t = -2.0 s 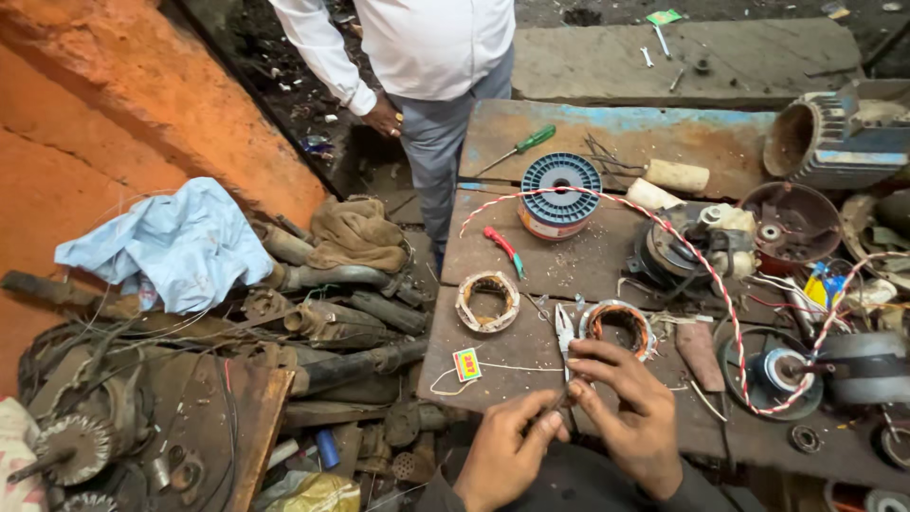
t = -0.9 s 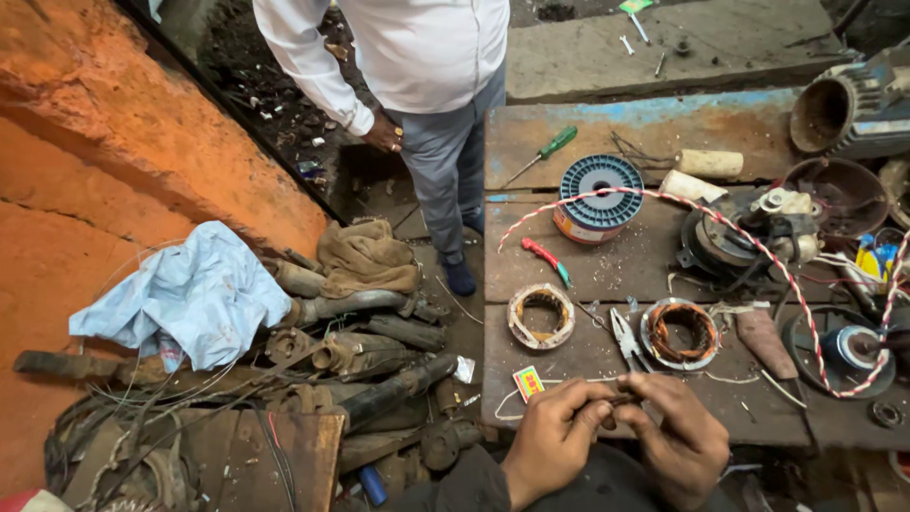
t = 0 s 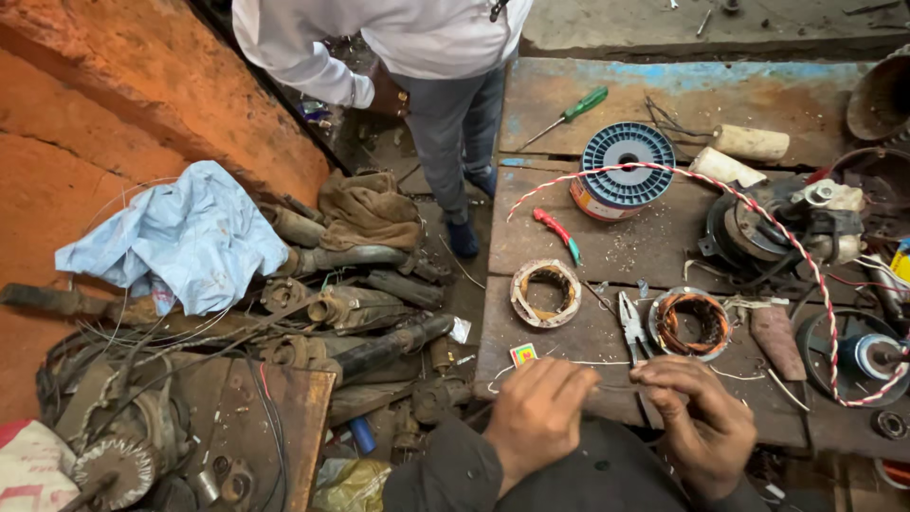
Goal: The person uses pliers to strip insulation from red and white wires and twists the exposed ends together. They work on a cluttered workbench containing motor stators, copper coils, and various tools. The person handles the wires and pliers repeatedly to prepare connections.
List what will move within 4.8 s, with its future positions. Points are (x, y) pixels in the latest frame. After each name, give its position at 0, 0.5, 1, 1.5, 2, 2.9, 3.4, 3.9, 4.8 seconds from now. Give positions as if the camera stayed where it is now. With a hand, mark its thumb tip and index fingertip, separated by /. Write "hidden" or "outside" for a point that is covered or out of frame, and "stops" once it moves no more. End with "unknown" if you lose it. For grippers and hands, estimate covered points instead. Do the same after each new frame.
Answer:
metal pliers with dark handles: (634, 338) (641, 339) (746, 379) (558, 339) (566, 326) (568, 358) (600, 342) (640, 344) (610, 332)
thin brown insulation sleeving: (614, 373) (528, 392) (407, 333) (532, 263) (542, 298) (546, 327) (606, 326) (624, 332) (662, 262)
left hand: (577, 392)/(590, 377) (510, 385)/(514, 381) (400, 336)/(417, 333) (490, 266)/(510, 268) (520, 311)/(535, 291) (550, 341)/(544, 329) (596, 336)/(579, 327) (635, 344)/(643, 346) (575, 285)/(605, 299)
right hand: (654, 387)/(654, 381) (642, 391)/(663, 381) (728, 455)/(710, 430) (579, 404)/(543, 385) (572, 381)/(555, 391) (570, 400)/(562, 407) (569, 374)/(569, 389) (607, 377)/(604, 395) (606, 372)/(601, 348)

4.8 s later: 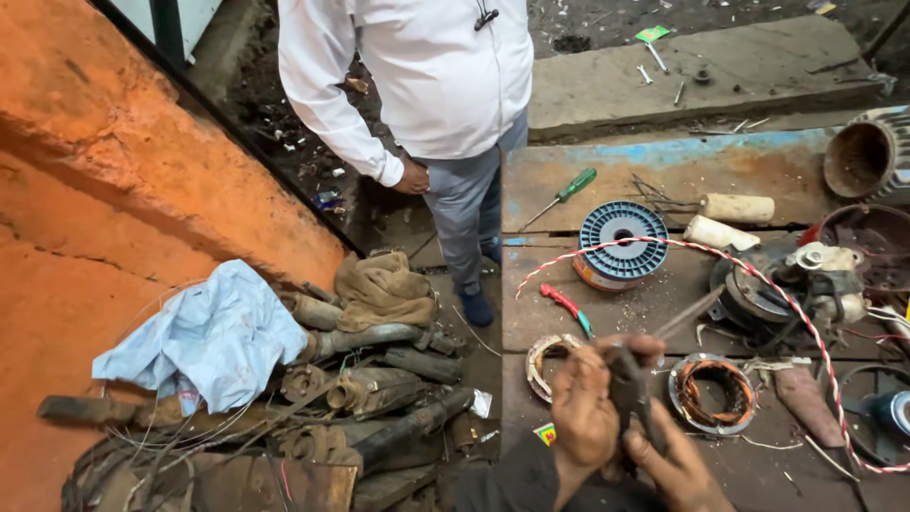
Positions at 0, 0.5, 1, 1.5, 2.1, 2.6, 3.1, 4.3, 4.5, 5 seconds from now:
metal pliers with dark handles: (630, 395) (703, 454) (665, 426) (667, 431) stops
thin brown insulation sleeving: (665, 330) (585, 345) (605, 389) (607, 379) (638, 407) (650, 467) (645, 456) (628, 401) (634, 410) (626, 419)
left hand: (584, 356)/(616, 368) (484, 357)/(515, 387) (489, 370)/(516, 398) (524, 348)/(554, 379) (638, 415)/(660, 414) (675, 504)/(673, 501) (646, 466)/(639, 419) (619, 399)/(592, 341) (621, 401)/(597, 347) (619, 415)/(590, 359)
right hand: (632, 439)/(624, 411) (693, 471)/(714, 438) (684, 466)/(691, 417) (629, 404)/(632, 380) (676, 432)/(681, 414) (674, 483)/(667, 462) (659, 487)/(653, 450) (669, 450)/(647, 434) (672, 466)/(650, 438) (675, 474)/(656, 455)

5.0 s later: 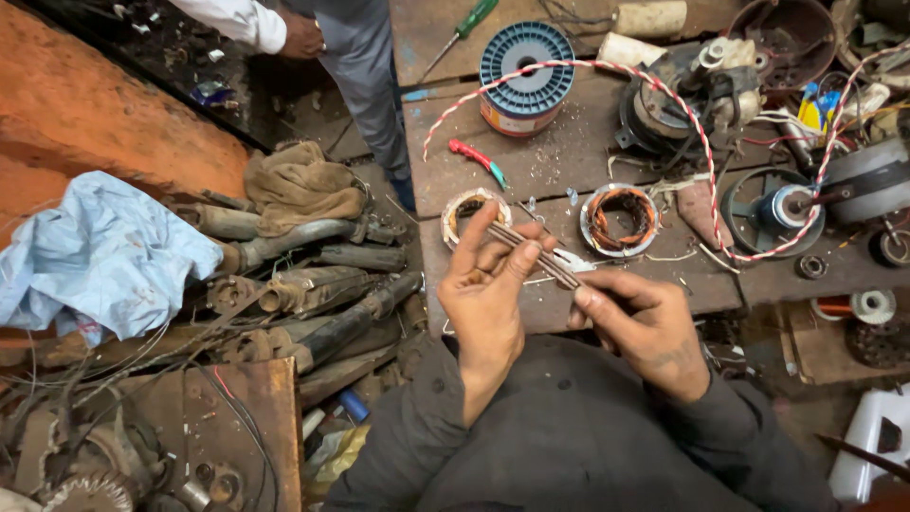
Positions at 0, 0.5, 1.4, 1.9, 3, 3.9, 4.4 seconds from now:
metal pliers with dark handles: (572, 262) (572, 262) (572, 262) (623, 298) (620, 256) (573, 228) (569, 251)
thin brown insulation sleeving: (537, 256) (538, 264) (555, 328) (462, 271) (532, 171) (533, 209) (556, 218)
left hand: (528, 253)/(495, 205) (521, 263)/(482, 222) (519, 340)/(541, 309) (448, 269)/(463, 274) (509, 233)/(518, 217) (540, 226)/(530, 226) (537, 231)/(537, 244)
right hand: (586, 296)/(571, 284) (569, 308)/(577, 271) (568, 346)/(575, 319) (671, 328)/(683, 301) (618, 294)/(603, 298) (581, 284)/(559, 259) (573, 288)/(584, 269)

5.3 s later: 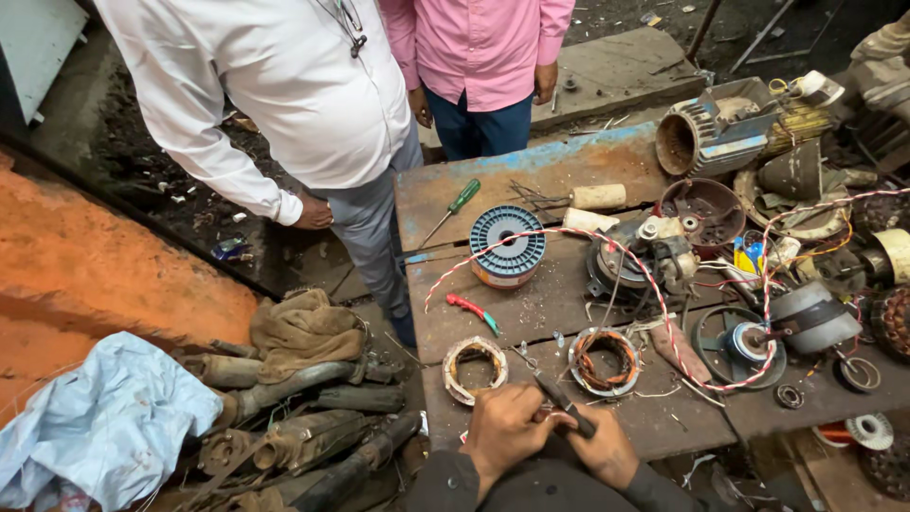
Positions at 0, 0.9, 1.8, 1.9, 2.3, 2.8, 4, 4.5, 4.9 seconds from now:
metal pliers with dark handles: (559, 400) (601, 423) (588, 409) stops
thin brown insulation sleeving: (547, 410) (480, 430) (403, 408) (410, 385) hidden hidden (505, 318) stops
red and white twisted wire: (647, 273) (647, 273) (647, 273) (601, 249) (638, 210) (727, 357) (565, 286) (540, 320) (577, 320)
left hand: (565, 415)/(533, 415) (471, 425)/(483, 403) (406, 418)/(423, 409) (417, 400)/(433, 382) (479, 327)/(488, 307) (521, 292)/(527, 284) (534, 319)/(555, 322) (529, 312)/(530, 291) (536, 318)/(539, 298)
right hand: (569, 430)/(555, 413) (618, 463)/(639, 437) (545, 283)/(545, 270) (547, 257)/(533, 226) (657, 241)/(659, 227) (763, 386)/(772, 374) (573, 272)/(555, 270) (573, 365)/(569, 332) (623, 351)/(628, 339)

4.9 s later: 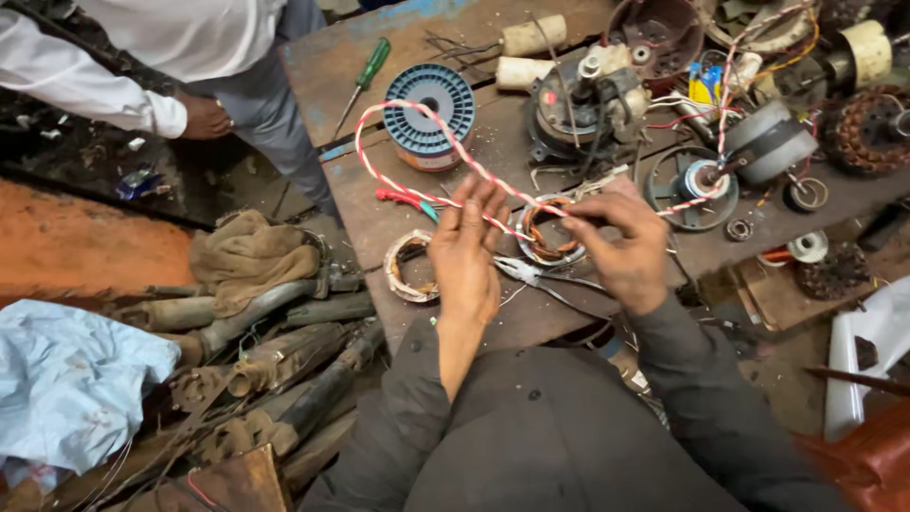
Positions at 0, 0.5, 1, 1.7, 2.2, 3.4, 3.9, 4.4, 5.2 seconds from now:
metal pliers with dark handles: (537, 277) (537, 277) (537, 277) (537, 277) (537, 277) (537, 277) (537, 277) (545, 287) (597, 273)
red and white twisted wire: (519, 196) (535, 215) (554, 205) (577, 241) (583, 252) (583, 252) (573, 244) (583, 194) (588, 190)
left hand: (471, 203)/(475, 179) (523, 215)/(528, 193) (530, 236)/(531, 233) (561, 247)/(556, 238) (561, 262)/(557, 253) (574, 270)/(582, 259) (567, 247)/(567, 238) (564, 209)/(561, 197) (577, 204)/(570, 189)
right hand: (569, 221)/(573, 208) (561, 240)/(560, 228) (587, 234)/(589, 223) (597, 247)/(612, 238) (612, 248)/(606, 250) (592, 246)/(584, 249) (584, 251)/(600, 240) (579, 331)/(595, 311) (595, 302)/(581, 302)

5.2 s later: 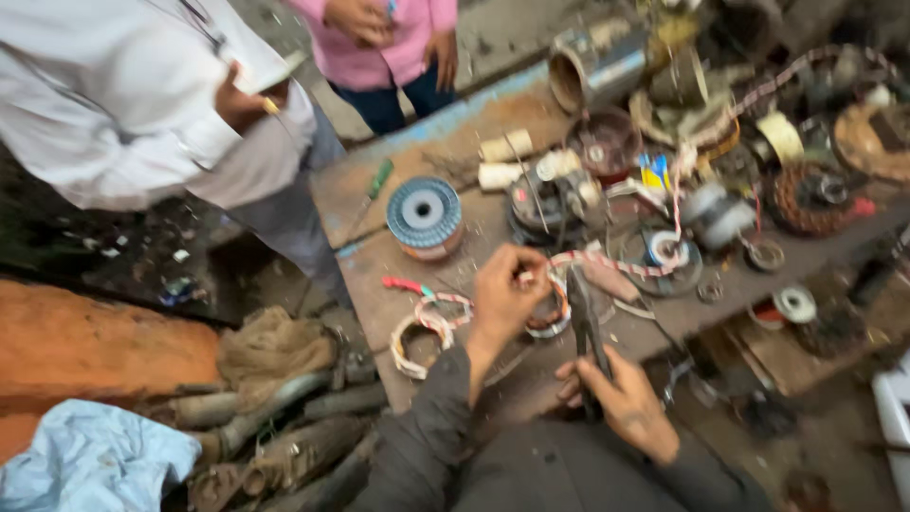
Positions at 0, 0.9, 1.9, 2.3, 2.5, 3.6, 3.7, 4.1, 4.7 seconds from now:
metal pliers with dark handles: (586, 338) (585, 323) (625, 311) (608, 386) (595, 376) (580, 341) stops
red and white twisted wire: (555, 262) (563, 300) (594, 328) (552, 261) (552, 265) (574, 307) (549, 309) (461, 306) (486, 287)
left hand: (546, 274)/(537, 262) (563, 310)/(563, 298) (591, 329)/(571, 328) (531, 256)/(535, 261) (533, 256)/(540, 258) (453, 349)/(461, 333) (410, 355)/(408, 338) (152, 447)/(152, 441) (303, 402)/(335, 396)
right hand: (586, 366)/(574, 367) (604, 350)/(575, 366) (623, 341)/(610, 349) (609, 413)/(615, 396) (611, 407)/(614, 380) (669, 276)/(685, 270) (681, 265)/(692, 261) (710, 202)/(718, 196) (463, 386)/(440, 371)

